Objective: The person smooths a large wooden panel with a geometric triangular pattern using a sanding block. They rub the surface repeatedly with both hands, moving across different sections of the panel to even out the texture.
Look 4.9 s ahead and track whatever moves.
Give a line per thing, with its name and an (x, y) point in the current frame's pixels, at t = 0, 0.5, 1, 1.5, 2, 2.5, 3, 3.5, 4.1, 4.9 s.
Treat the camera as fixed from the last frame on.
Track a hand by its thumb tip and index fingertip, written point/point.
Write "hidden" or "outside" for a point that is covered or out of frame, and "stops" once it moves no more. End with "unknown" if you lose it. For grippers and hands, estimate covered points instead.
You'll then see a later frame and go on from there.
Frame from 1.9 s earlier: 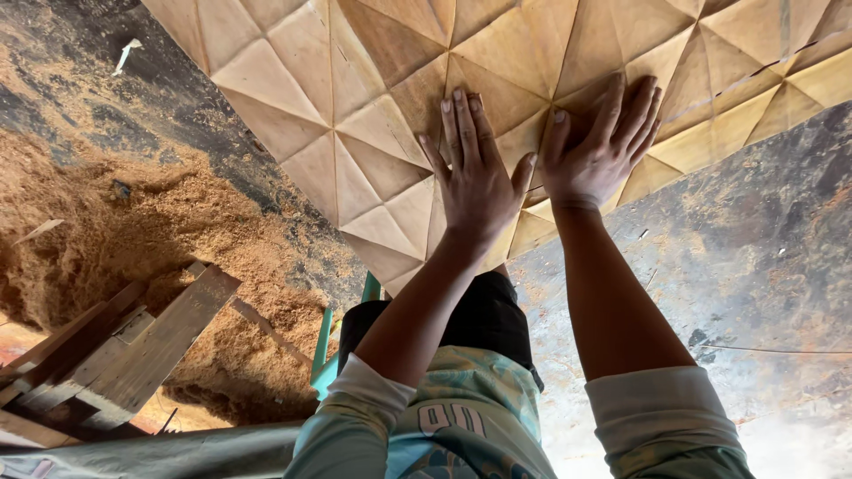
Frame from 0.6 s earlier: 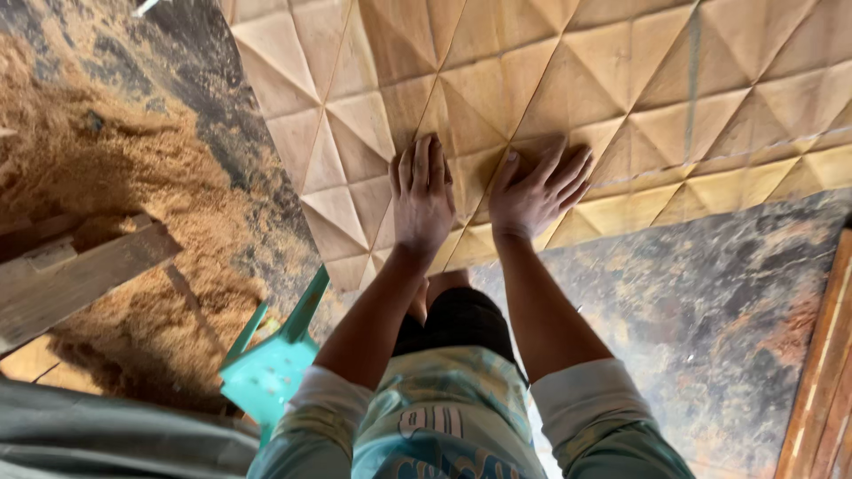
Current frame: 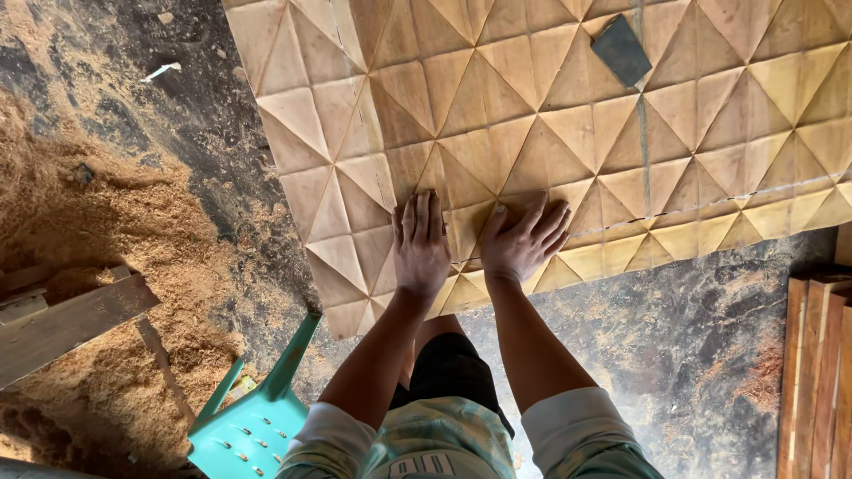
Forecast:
small piece of sandpaper: (423, 210) (431, 214) (426, 198) (438, 214) (432, 193) (433, 167) (436, 188) (434, 209) (439, 218) (442, 197)
left hand: (440, 230)/(432, 197) (447, 227)/(440, 190) (445, 232)/(436, 192) (454, 234)/(447, 196) (446, 220)/(444, 180) (449, 205)/(440, 166) (455, 197)/(449, 162) (452, 234)/(446, 199) (456, 228)/(451, 192) (466, 214)/(459, 179)

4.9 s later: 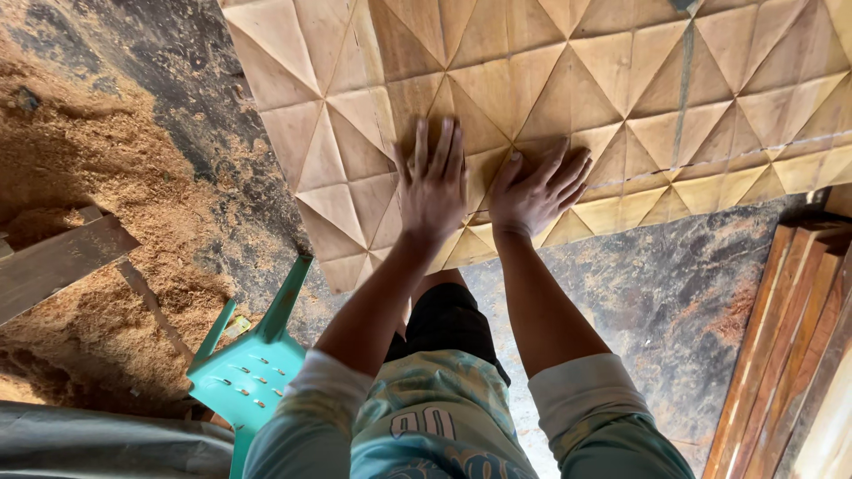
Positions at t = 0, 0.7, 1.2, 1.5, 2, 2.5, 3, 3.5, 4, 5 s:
small piece of sandpaper: (441, 140) (429, 142) (411, 152) (415, 155) (412, 166) (421, 143) (434, 126) (437, 155) (435, 145) (433, 120)
left hand: (468, 159)/(461, 118) (450, 166)/(444, 124) (430, 172)/(436, 132) (433, 172)/(436, 134) (430, 184)/(432, 146) (440, 167)/(441, 128) (460, 164)/(445, 125) (464, 164)/(451, 122) (461, 167)/(450, 127) (459, 155)/(449, 115)

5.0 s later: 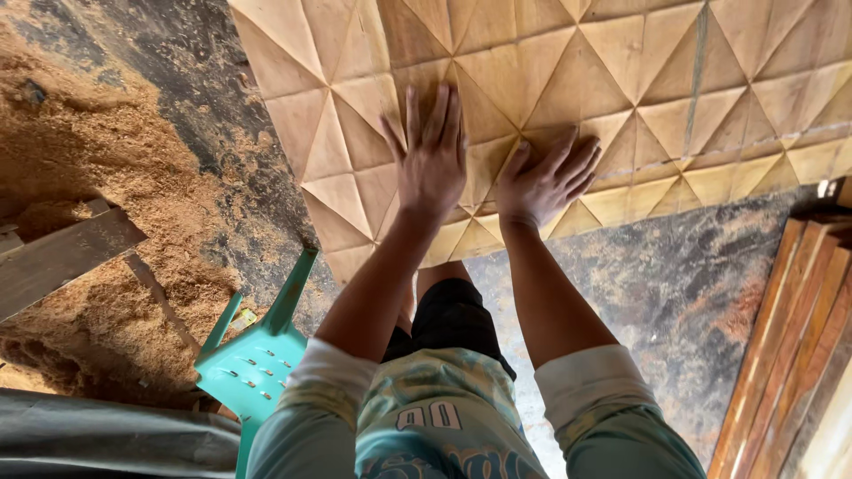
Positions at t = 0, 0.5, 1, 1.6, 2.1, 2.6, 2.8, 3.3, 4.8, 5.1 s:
small piece of sandpaper: (438, 108) (435, 120) (437, 146) (435, 97) (419, 124) (414, 142) (428, 99) (430, 132) (433, 133) (437, 139)
left hand: (464, 144)/(454, 102) (459, 146)/(452, 105) (459, 165)/(453, 123) (458, 131)/(451, 92) (437, 159)/(441, 118) (432, 166)/(437, 126) (443, 134)/(446, 92) (448, 170)/(445, 131) (458, 156)/(449, 119) (464, 150)/(454, 111)

